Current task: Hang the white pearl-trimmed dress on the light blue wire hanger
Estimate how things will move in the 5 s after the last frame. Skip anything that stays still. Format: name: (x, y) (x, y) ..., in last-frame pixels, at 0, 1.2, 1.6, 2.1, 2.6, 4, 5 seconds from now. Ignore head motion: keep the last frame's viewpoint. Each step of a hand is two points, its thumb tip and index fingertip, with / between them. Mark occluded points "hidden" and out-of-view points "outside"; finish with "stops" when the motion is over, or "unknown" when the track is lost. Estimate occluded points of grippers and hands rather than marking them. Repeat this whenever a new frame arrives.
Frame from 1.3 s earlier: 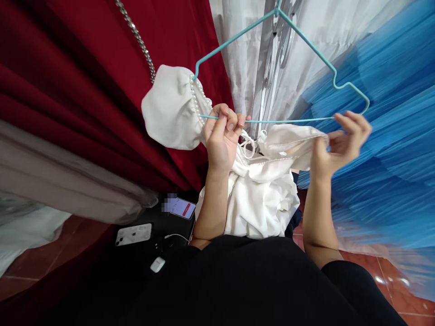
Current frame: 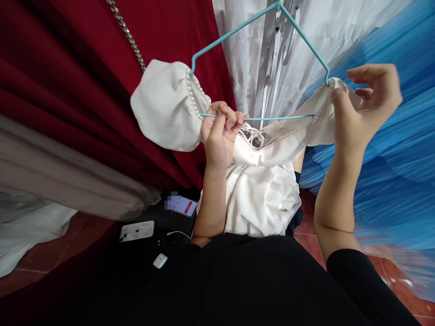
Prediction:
white pearl-trimmed dress: (255, 168) (257, 173) (256, 169) (255, 165) (257, 175) (257, 169) (254, 177)
light blue wire hanger: (266, 72) (274, 75) (278, 71) (277, 70) (267, 70) (251, 69) (281, 72)
left hand: (227, 107)/(225, 113) (245, 123)/(252, 127) (212, 98)/(204, 73) (167, 64)/(165, 56) (234, 122)/(234, 111) (227, 112)/(227, 108) (198, 123)/(191, 125)
right hand: (342, 91)/(347, 76) (269, 118)/(261, 117) (268, 122)/(259, 117) (267, 122)/(260, 117) (262, 125)/(253, 114) (339, 116)/(336, 114) (284, 122)/(280, 121)

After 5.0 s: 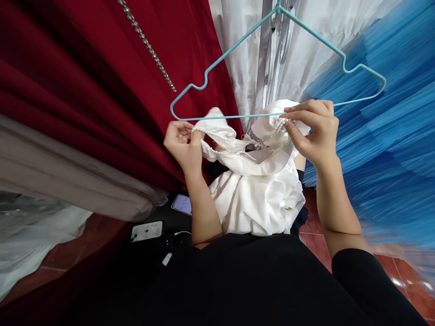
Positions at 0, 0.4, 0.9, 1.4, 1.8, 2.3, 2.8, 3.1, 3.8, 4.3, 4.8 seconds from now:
white pearl-trimmed dress: (256, 177) (256, 177) (254, 178) (255, 178) (260, 179) (260, 169) (260, 165) (259, 166) (257, 171) (255, 170) (256, 168)
light blue wire hanger: (277, 72) (282, 73) (279, 73) (283, 73) (280, 71) (271, 73) (268, 74) (266, 74) (271, 72) stops
left hand: (200, 126)/(193, 128) (163, 97)/(158, 88) (167, 86)/(168, 74) unknown
right hand: (283, 121)/(279, 120) (284, 126)/(279, 126) (281, 125)/(277, 124) (280, 125)/(277, 122) (282, 129)/(283, 130) (359, 111)/(362, 109) (378, 88)/(379, 82) (344, 75)/(341, 72) (258, 132)/(253, 113) (261, 128)/(251, 116) (260, 129)/(250, 115)

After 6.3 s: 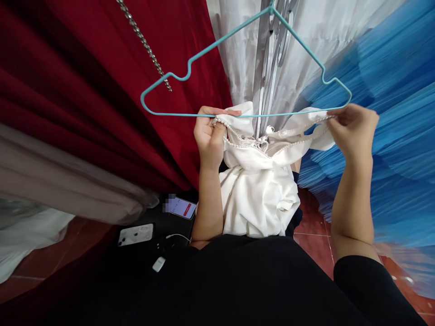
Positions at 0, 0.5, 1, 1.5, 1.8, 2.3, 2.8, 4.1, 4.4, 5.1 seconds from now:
white pearl-trimmed dress: (257, 171) (257, 178) (250, 177) (250, 178) (256, 180) (254, 178) (258, 166) (249, 170) (251, 172) (253, 175)
light blue wire hanger: (257, 72) (263, 74) (277, 75) (280, 75) (278, 74) (274, 74) (265, 76) (268, 74) (273, 75) (262, 74)
left hand: (224, 116)/(222, 115) (230, 120)/(229, 119) (167, 119)/(164, 112) unknown
right hand: (332, 120)/(324, 116) (275, 123)/(268, 118) (283, 123)/(278, 120) (281, 123)/(275, 120) (279, 124)/(275, 120) (322, 131)/(320, 127) (362, 90)/(361, 82) (263, 126)/(248, 114) stops

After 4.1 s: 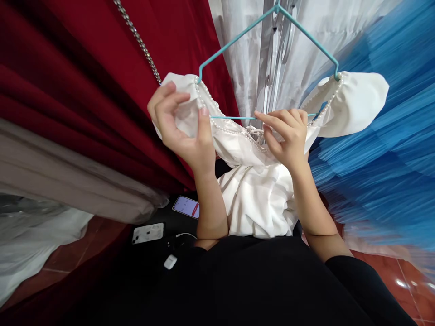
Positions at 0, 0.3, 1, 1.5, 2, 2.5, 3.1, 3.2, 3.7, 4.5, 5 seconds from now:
white pearl-trimmed dress: (254, 170) (256, 172) (258, 175) (260, 172) (261, 172) (261, 178) (257, 178) (257, 178) (257, 179) (261, 178) (261, 165)
light blue wire hanger: (271, 72) (276, 73) (264, 73) (256, 73) (260, 72) (275, 74) (293, 73) (295, 73) (295, 73) (291, 72) (269, 73)
right hand: (267, 126)/(252, 114) (270, 125)/(255, 112) (267, 125)/(252, 113) (334, 86)/(330, 71) (330, 126)/(326, 121) (292, 121)/(282, 119) (296, 120)/(284, 116) (297, 120)/(285, 117) (295, 121)/(284, 117) (293, 122)/(283, 115) (383, 106)/(405, 90)

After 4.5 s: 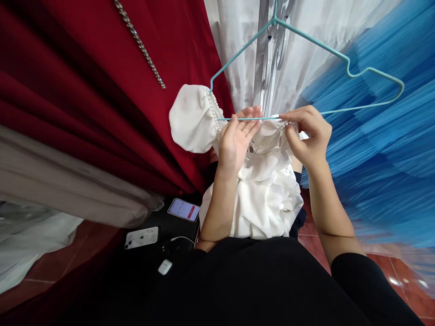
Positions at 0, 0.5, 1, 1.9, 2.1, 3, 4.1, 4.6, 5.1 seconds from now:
white pearl-trimmed dress: (258, 179) (258, 167) (257, 170) (260, 177) (256, 175) (253, 176) (258, 173) (260, 179) (254, 178)
light blue wire hanger: (287, 78) (266, 78) (263, 80) (269, 83) (269, 83) (263, 82) (254, 78) (260, 80) (281, 81)
left hand: (237, 111)/(251, 114) (218, 109)/(220, 126) (225, 114)/(227, 129) (260, 148)/(267, 140) (229, 118)/(211, 97) (216, 129)/(211, 124) (224, 118)/(226, 118) (230, 119)/(230, 119) (181, 126)/(178, 123)
right hand: (289, 125)/(279, 118) (372, 111)/(391, 97) (352, 73)/(364, 56) (268, 126)/(260, 126) (266, 126)/(258, 125) (261, 122)/(256, 121) (339, 113)/(333, 108) (283, 125)/(277, 123) (295, 117)/(292, 115)

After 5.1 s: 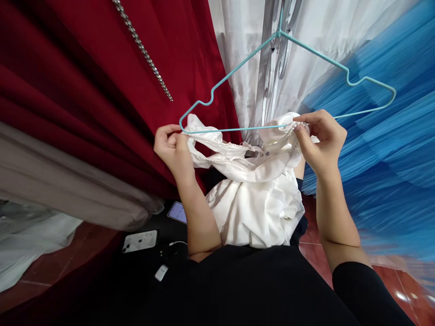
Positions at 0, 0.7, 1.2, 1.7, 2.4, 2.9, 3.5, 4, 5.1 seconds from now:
white pearl-trimmed dress: (254, 185) (255, 186) (259, 187) (259, 173) (259, 177) (256, 180) (254, 177) (253, 182) (257, 178)
light blue wire hanger: (283, 91) (286, 89) (283, 88) (267, 90) (266, 90) (268, 90) (274, 89) (264, 90) (255, 88)
left hand: (184, 132)/(181, 128) (223, 98)/(212, 87) (232, 124)/(238, 127) (224, 124)/(225, 133) (225, 124)/(225, 133) (231, 131)/(244, 135) (195, 101)/(198, 92) (208, 132)/(205, 128) (217, 124)/(217, 124)
right hand: (297, 125)/(293, 123) (293, 127)/(291, 125) (293, 133)/(293, 133) (380, 107)/(385, 107) (332, 104)/(322, 105) (268, 137)/(259, 131) (271, 137)/(262, 127) (271, 137)/(259, 127) (348, 101)/(346, 99)

